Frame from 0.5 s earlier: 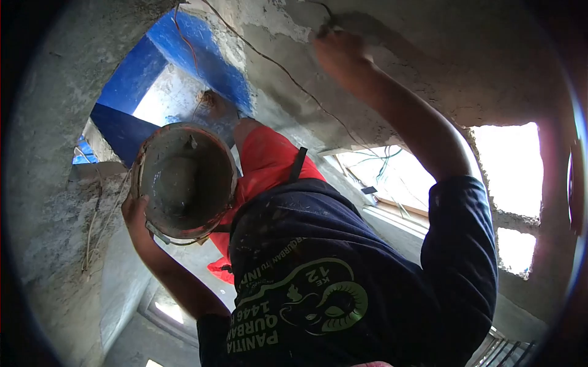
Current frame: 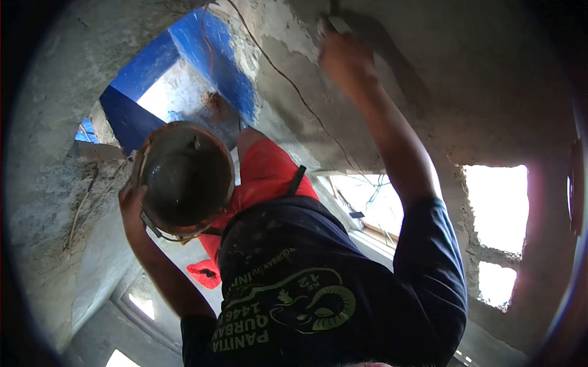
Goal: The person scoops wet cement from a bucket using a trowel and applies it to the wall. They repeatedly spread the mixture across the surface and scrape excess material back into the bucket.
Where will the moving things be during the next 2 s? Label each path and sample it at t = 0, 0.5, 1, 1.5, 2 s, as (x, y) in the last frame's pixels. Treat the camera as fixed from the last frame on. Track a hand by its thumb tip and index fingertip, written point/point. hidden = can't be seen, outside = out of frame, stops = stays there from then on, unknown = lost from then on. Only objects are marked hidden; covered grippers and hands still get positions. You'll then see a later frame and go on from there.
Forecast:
cement-stained bucket: (183, 181) (179, 180) (173, 176) (171, 179) (161, 178)
metal trowel: (331, 17) (323, 86) (236, 156) (223, 173) (264, 128)
left hand: (143, 189)/(142, 177) (139, 189)/(141, 178) (137, 182)/(139, 179) (134, 179)/(136, 172) (124, 188)/(128, 183)
right hand: (328, 51)/(327, 34) (343, 95)/(333, 99) (264, 153)/(249, 159) (243, 173)/(246, 175) (278, 146)/(280, 136)

